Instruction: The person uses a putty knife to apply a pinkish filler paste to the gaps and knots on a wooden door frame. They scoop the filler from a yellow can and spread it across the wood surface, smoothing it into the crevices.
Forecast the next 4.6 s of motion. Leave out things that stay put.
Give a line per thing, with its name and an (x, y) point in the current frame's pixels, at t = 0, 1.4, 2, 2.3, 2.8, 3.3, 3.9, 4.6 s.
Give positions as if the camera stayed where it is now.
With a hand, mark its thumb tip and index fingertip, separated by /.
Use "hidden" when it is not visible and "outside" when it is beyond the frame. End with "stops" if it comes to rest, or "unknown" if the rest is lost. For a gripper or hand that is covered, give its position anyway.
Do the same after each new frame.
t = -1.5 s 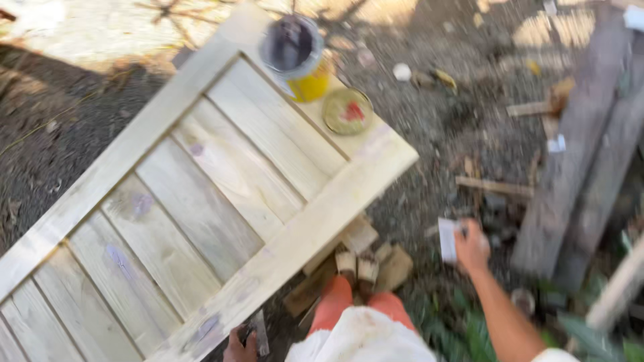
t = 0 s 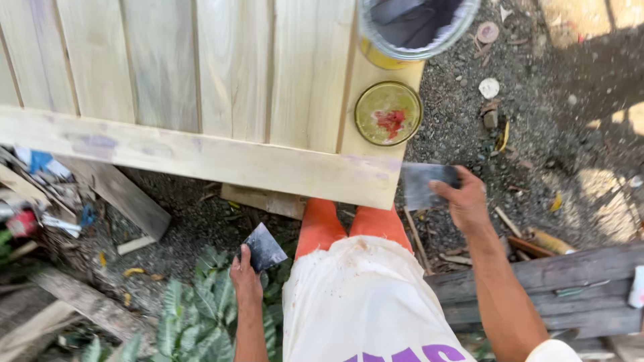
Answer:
dark metal putty scraper: (265, 248) (251, 261) (263, 252) (275, 232) (311, 212) (338, 224) (337, 214) (321, 215)
gray metal putty scraper: (428, 186) (293, 146) (272, 174) (355, 163) (546, 7) outside outside outside
long reddish-brown stirring stick: (402, 8) (402, 8) (402, 8) (402, 8) (402, 8) outside outside outside
left hand: (242, 250)/(250, 246) (228, 267)/(236, 265) (240, 257)/(247, 259) (264, 240)/(266, 234) (299, 220)/(300, 211) (326, 234)/(329, 222) (327, 222)/(320, 215) (313, 224)/(314, 216)
right hand: (433, 185)/(438, 176) (290, 142)/(289, 134) (263, 153)/(264, 155) (363, 148)/(355, 139) outside outside outside outside

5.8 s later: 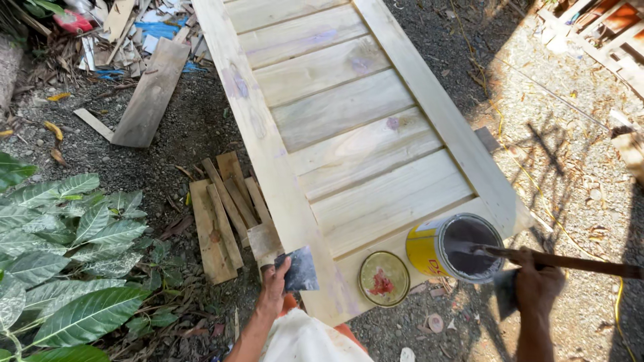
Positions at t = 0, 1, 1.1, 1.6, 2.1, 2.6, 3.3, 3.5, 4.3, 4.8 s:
dark metal putty scraper: (298, 270) (402, 253) (409, 250) (425, 245) (442, 265) (440, 279) (437, 296) (409, 306) (278, 281) (272, 276)
gray metal putty scraper: (506, 293) (605, 359) outside outside outside outside outside (541, 331) outside (414, 343)
long reddish-brown stirring stick: (553, 260) outside outside outside outside outside outside (591, 299) (534, 275) (534, 275)
left hand: (289, 258)/(292, 257) (393, 238)/(395, 251) (402, 233)/(402, 247) (424, 223)/(413, 237) (428, 236)/(438, 247) (429, 254)/(429, 271) (426, 271)/(433, 275) (399, 280)/(407, 286) (266, 264)/(275, 266) (261, 257)/(271, 262)
right hand: (520, 247)/(519, 253) outside outside outside outside outside outside (590, 288)/(583, 292) outside/(411, 361) (411, 345)/(416, 337)

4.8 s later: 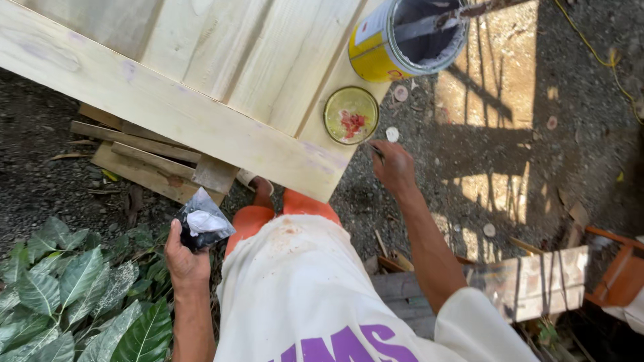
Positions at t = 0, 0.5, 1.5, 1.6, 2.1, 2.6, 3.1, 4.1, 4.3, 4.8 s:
dark metal putty scraper: (204, 221) (204, 221) (224, 195) (229, 191) (253, 175) (212, 205) (219, 214) (258, 220) (247, 219) (247, 233)
gray metal putty scraper: (375, 150) (360, 135) (350, 133) (337, 146) (265, 186) (249, 197) (246, 204) (282, 210) (278, 215) (269, 207)
left hand: (171, 221)/(186, 211) (173, 222)/(188, 211) (197, 195)/(207, 192) (205, 187)/(217, 183) (227, 163)/(243, 155) (179, 197)/(205, 186) (186, 220)/(207, 203) (236, 232)/(245, 211) (230, 234)/(245, 217) (216, 242)/(237, 234)
right hand: (374, 154)/(374, 143) (360, 140)/(363, 129) (349, 132)/(350, 120) (339, 142)/(342, 130) (282, 199)/(264, 194) (250, 222)/(228, 217) (269, 227)/(242, 228) (298, 218)/(278, 226) (301, 225)/(277, 232) (286, 226)/(263, 235)

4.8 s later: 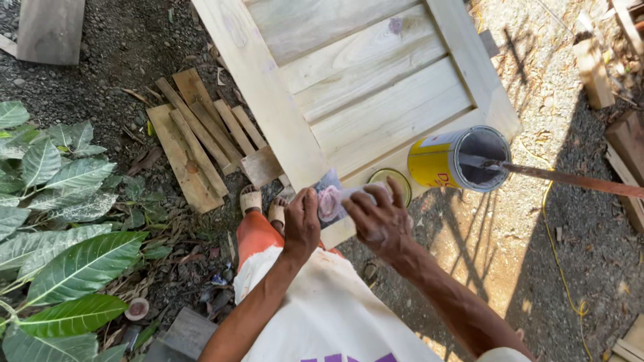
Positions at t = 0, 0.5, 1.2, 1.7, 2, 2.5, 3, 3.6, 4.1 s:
dark metal putty scraper: (328, 199) (323, 196) (321, 195) (318, 192) (319, 184) (315, 196) (314, 192) (290, 124) (272, 69)
gray metal putty scraper: (362, 193) (354, 187) (353, 183) (353, 180) (350, 177) (349, 195) (344, 189) (320, 146) (292, 84)
left hand: (310, 186)/(317, 197) (304, 185)/(311, 194) (300, 184)/(306, 196) (296, 183)/(303, 194) (295, 185)/(305, 187) (293, 193)/(302, 185) (298, 192)/(305, 181) (271, 111)/(289, 117) (255, 50)/(272, 71)
right hand: (357, 216)/(342, 206) (352, 211)/(339, 203) (348, 206)/(336, 199) (343, 203)/(330, 196) (347, 214)/(332, 196) (344, 225)/(332, 212) (342, 214)/(329, 205) (311, 157)/(303, 152) (281, 101)/(275, 87)

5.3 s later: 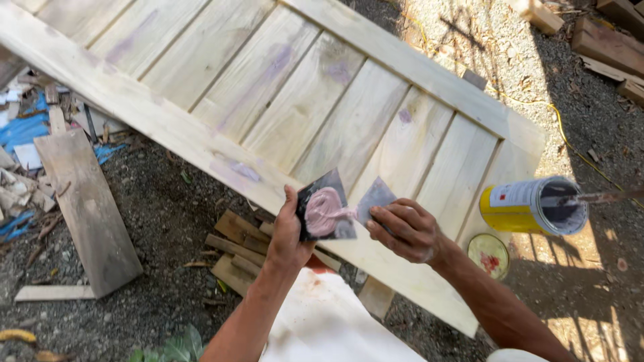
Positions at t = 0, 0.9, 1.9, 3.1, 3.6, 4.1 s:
dark metal putty scraper: (325, 209) (274, 134) (271, 131) (325, 77) (324, 76) (291, 83)
gray metal putty scraper: (376, 201) (324, 164) (274, 104) (365, 78) (344, 77) (352, 84)
left hand: (288, 187)/(321, 186) (230, 117)/(263, 126) (257, 114)/(275, 126) (320, 66)/(324, 71) (321, 66)/(324, 71) (282, 76)/(287, 77)
right hand: (370, 231)/(371, 223) (332, 155)/(333, 155) (269, 123)/(274, 115) (371, 85)/(370, 77) (341, 85)/(336, 81) (351, 95)/(343, 84)

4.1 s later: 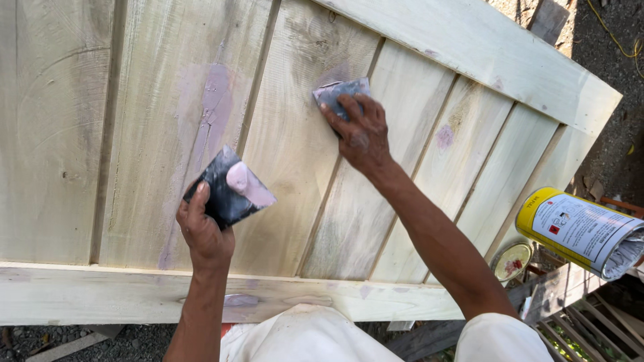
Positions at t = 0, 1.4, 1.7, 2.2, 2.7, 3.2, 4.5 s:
dark metal putty scraper: (229, 190) (235, 246) (220, 259) (142, 348) outside outside outside
gray metal putty scraper: (340, 97) (320, 91) (276, 208) (318, 285) outside outside outside
left hand: (204, 187)/(213, 177) (209, 246)/(220, 234) (193, 261)/(202, 245) outside/(113, 331) outside outside outside
right hand: (343, 123)/(323, 107) (323, 115)/(314, 96) (290, 222)/(270, 207) (344, 288)/(332, 260) outside outside outside

